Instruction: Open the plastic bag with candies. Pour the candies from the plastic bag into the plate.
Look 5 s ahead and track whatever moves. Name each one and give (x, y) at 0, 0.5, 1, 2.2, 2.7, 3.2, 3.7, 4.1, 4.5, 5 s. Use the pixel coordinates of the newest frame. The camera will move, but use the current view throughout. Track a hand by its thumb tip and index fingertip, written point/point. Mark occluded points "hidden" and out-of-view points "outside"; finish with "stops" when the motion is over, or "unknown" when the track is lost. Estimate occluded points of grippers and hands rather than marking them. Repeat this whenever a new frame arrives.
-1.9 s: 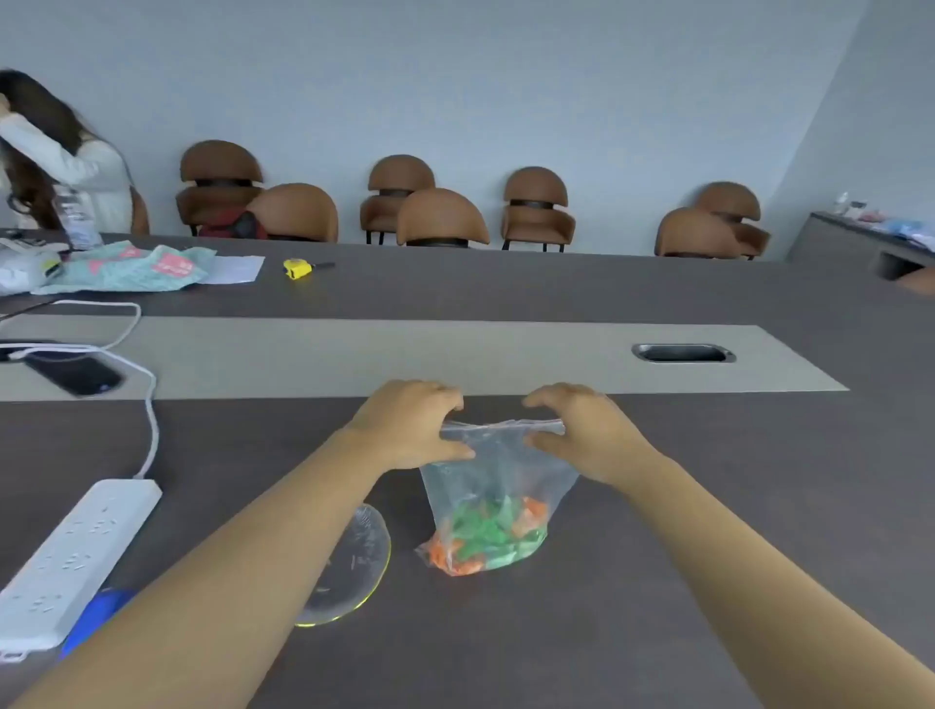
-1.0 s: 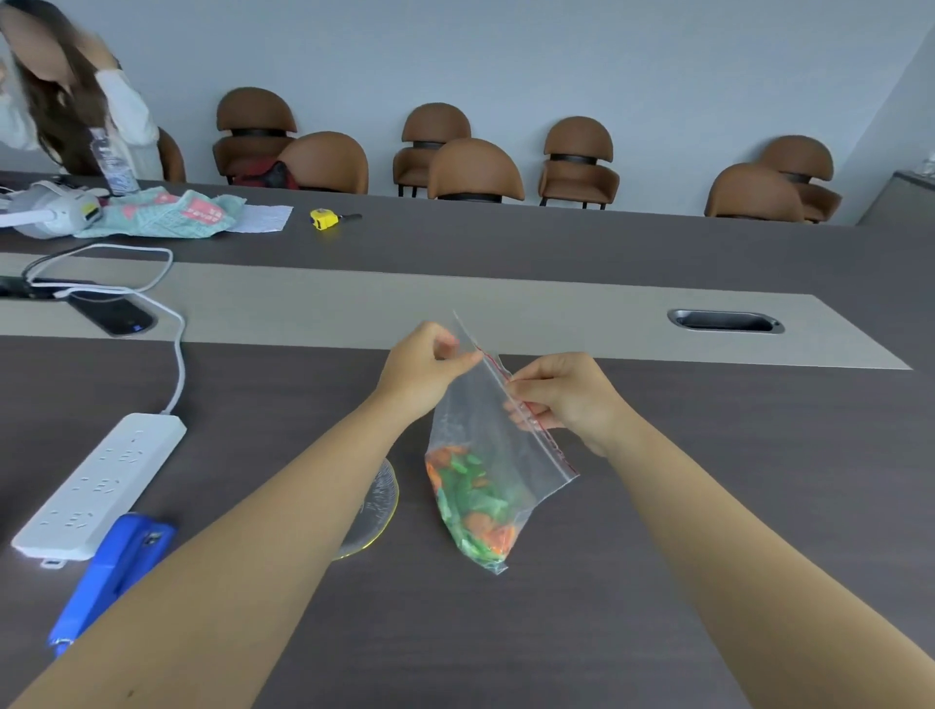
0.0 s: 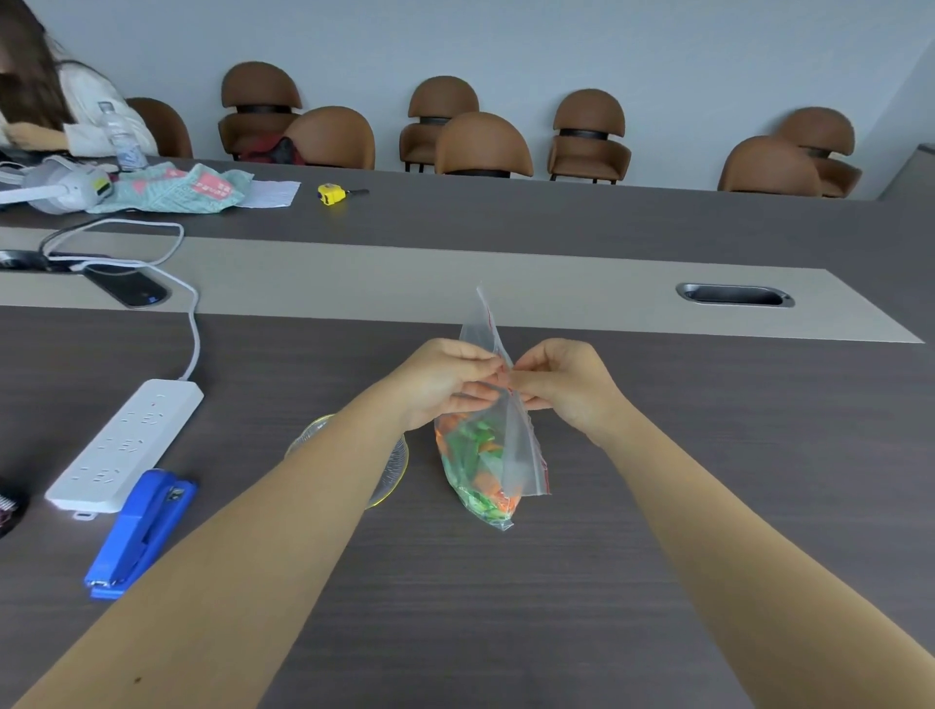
clear plastic zip bag: (492, 424) (488, 418) (483, 396) (446, 482) (443, 489) (343, 511) (344, 506) (329, 487) (325, 461) (331, 442)
orange and green candies: (478, 466) (481, 466) (476, 463) (453, 562) (459, 567) (363, 574) (368, 567) (360, 542) (370, 497) (368, 476)
left hand: (503, 363)/(510, 366) (484, 352)/(490, 357) (398, 302)/(404, 308) (399, 415)/(408, 432) (406, 522)/(409, 533) (294, 491)/(303, 513) (294, 616)/(301, 571) (287, 528)/(300, 524) (281, 514)/(298, 499) (264, 471)/(286, 450)
right hand: (490, 375)/(512, 376) (517, 359)/(513, 364) (581, 335)/(585, 332) (490, 477)/(516, 449) (475, 499)/(483, 519) (385, 490)/(390, 495) (377, 568)/(391, 560) (377, 515)/(380, 541) (369, 516)/(369, 500) (407, 449)/(388, 451)

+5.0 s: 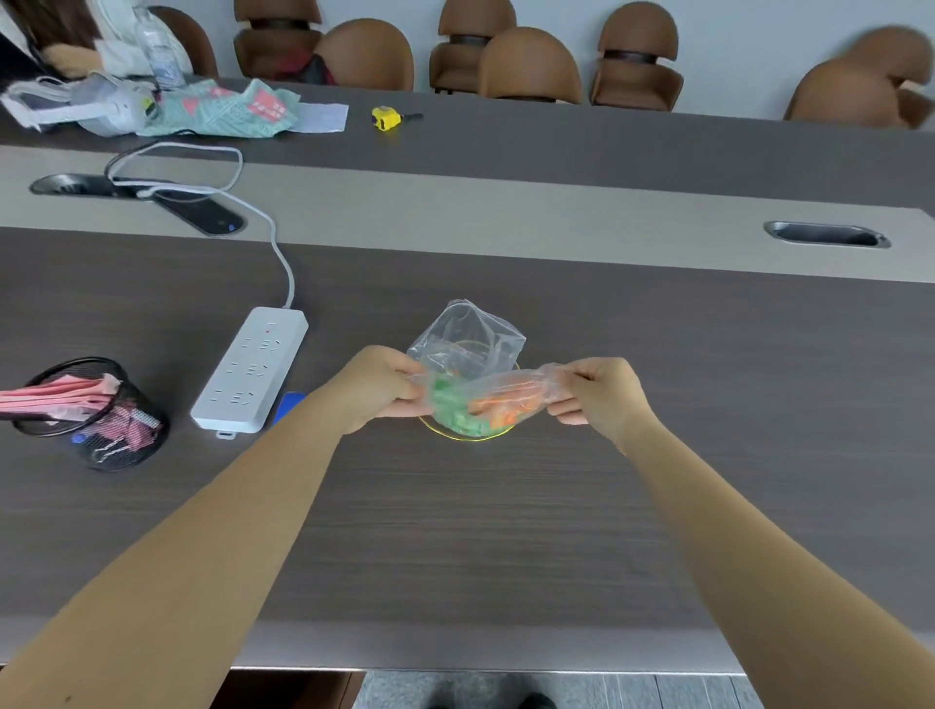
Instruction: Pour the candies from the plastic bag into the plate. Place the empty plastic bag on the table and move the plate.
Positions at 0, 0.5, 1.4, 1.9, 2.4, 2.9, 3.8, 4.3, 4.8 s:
clear plastic zip bag: (476, 368) (485, 364) (477, 342) (472, 341) (489, 320) (652, 340) (708, 442) stops
orange and green candies: (485, 406) (482, 390) (469, 375) (467, 390) (466, 389) (466, 389) (466, 389) (465, 387) (479, 309)
gold-rimmed glass plate: (467, 395) (467, 395) (467, 395) (467, 395) (467, 395) (467, 395) (467, 395) (469, 389) (481, 311)
left hand: (423, 393)/(431, 375) (426, 344)/(420, 343) (425, 308)/(412, 314) (424, 282)/(404, 281) (443, 246)/(431, 247) (619, 331)/(617, 306) (536, 460)/(508, 396) (441, 433)/(409, 368) (460, 341)/(429, 303)
right hand: (567, 375)/(540, 378) (552, 341)/(560, 346) (543, 316)/(552, 315) (554, 289)/(556, 287) (583, 252)/(590, 248) (778, 334)/(755, 302) (668, 463)/(654, 419) (495, 431)/(526, 375) (505, 343)/(530, 308)

